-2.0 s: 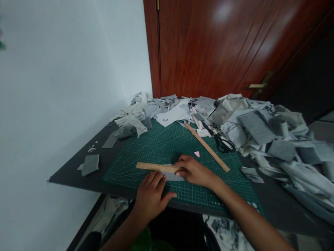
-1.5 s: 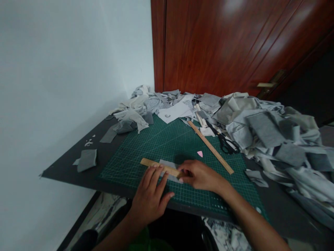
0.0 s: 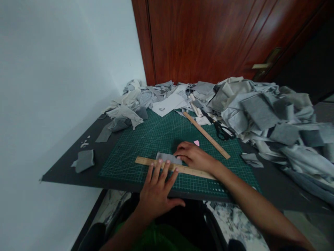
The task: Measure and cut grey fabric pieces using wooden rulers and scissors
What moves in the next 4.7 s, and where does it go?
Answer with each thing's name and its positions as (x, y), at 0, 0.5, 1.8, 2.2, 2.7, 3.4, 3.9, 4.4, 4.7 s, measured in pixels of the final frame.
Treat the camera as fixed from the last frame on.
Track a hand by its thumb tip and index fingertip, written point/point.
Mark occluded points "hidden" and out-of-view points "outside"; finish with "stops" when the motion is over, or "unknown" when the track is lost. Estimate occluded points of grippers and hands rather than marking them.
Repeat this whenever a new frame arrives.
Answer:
left hand: (184, 202)/(178, 169) (189, 205)/(178, 169) (154, 171)/(162, 162) (153, 166)/(161, 161) (152, 167)/(161, 161) (148, 168)/(161, 161) stops
right hand: (179, 157)/(173, 158) (178, 159)/(171, 160) (178, 166)/(174, 169) stops

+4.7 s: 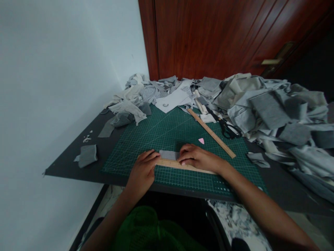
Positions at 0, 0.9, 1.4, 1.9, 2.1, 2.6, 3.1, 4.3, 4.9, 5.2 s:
wooden ruler: (211, 132) (211, 132) (211, 132) (211, 132) (211, 132) (212, 131) (173, 151) (171, 154) stops
left hand: (151, 164)/(164, 157) (160, 168)/(164, 156) (192, 208)/(178, 167) (192, 206)/(178, 168) (192, 205)/(178, 167) (198, 204)/(178, 167) (194, 185)/(178, 168) (188, 176)/(180, 168) stops
right hand: (181, 163)/(178, 166) (181, 165)/(177, 166) (181, 164)/(176, 166) (181, 164)/(175, 164) (192, 141)/(189, 136) (212, 132)/(213, 131) (182, 157)/(180, 156) (201, 140)/(201, 141) (193, 160)/(190, 141) (193, 159)/(190, 141)

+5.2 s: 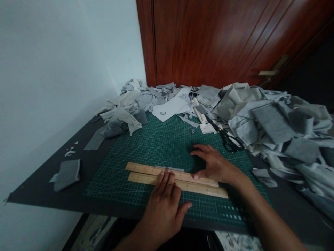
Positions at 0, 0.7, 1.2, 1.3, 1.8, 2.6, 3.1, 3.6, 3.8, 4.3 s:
pink tailor's chalk: hidden hidden hidden hidden hidden hidden (203, 155) (203, 155) (200, 150) (201, 144)
left hand: (189, 204)/(180, 188) (190, 205)/(180, 189) (189, 204)/(180, 188) (189, 203)/(180, 188) (188, 203)/(180, 187) (190, 205)/(180, 189) (186, 201)/(180, 187) (188, 203)/(182, 180) stops
right hand: (194, 177)/(190, 154) (195, 178)/(190, 154) (198, 180)/(191, 155) (200, 180)/(192, 155) (200, 181)/(191, 155) (199, 177)/(192, 155) (202, 153)/(201, 149) (202, 156)/(203, 156) (199, 149)/(202, 151) (197, 144)/(201, 143)

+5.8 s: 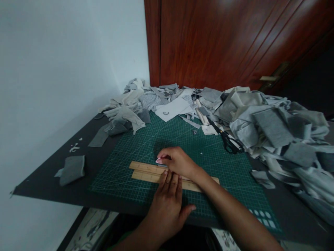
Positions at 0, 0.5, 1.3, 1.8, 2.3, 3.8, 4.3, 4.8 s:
pink tailor's chalk: (159, 160) (158, 166) (159, 166) (160, 165) (171, 167) (194, 149) (185, 172) hidden
left hand: (195, 208)/(181, 180) (196, 209)/(181, 181) (196, 207)/(181, 181) (195, 206)/(181, 180) (195, 208)/(181, 178) (194, 209)/(182, 177) (193, 202)/(182, 177) (187, 197)/(183, 177)
right hand: (159, 161)/(157, 163) (159, 164)/(158, 170) (161, 167)/(158, 171) (163, 165)/(163, 172) (172, 168)/(171, 174) (194, 144)/(193, 147) (183, 174)/(183, 176) (187, 183)/(178, 176)

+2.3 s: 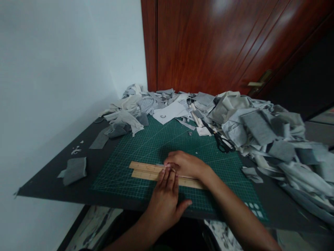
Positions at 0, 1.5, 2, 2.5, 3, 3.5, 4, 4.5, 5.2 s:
pink tailor's chalk: (169, 165) (189, 148) (181, 169) hidden hidden hidden (179, 191) (173, 193) (170, 190)
left hand: (191, 203)/(178, 176) (190, 203)/(179, 175) (189, 197)/(179, 175) (184, 192)/(180, 175) (172, 179)/(178, 177) (167, 174)/(170, 178) stops
right hand: (169, 166)/(169, 172) (189, 144)/(188, 147) (179, 171)/(179, 173) (183, 180)/(175, 174) (184, 177)/(179, 176) (184, 178)/(180, 176) (178, 189)/(172, 189) (171, 192)/(169, 194) (176, 192)/(169, 191)

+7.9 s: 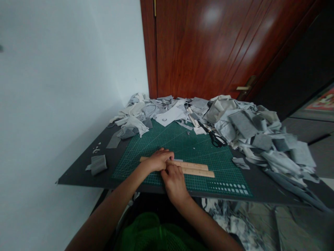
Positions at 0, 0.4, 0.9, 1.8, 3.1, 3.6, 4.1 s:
left hand: (164, 164)/(171, 163) (167, 163)/(171, 163) (170, 167)/(171, 163) stops
right hand: (164, 173)/(162, 171) (169, 173)/(165, 171) (179, 176)/(175, 174) (181, 175)/(172, 170) (187, 173)/(181, 172) (184, 176)/(178, 173) (185, 176)/(179, 174)

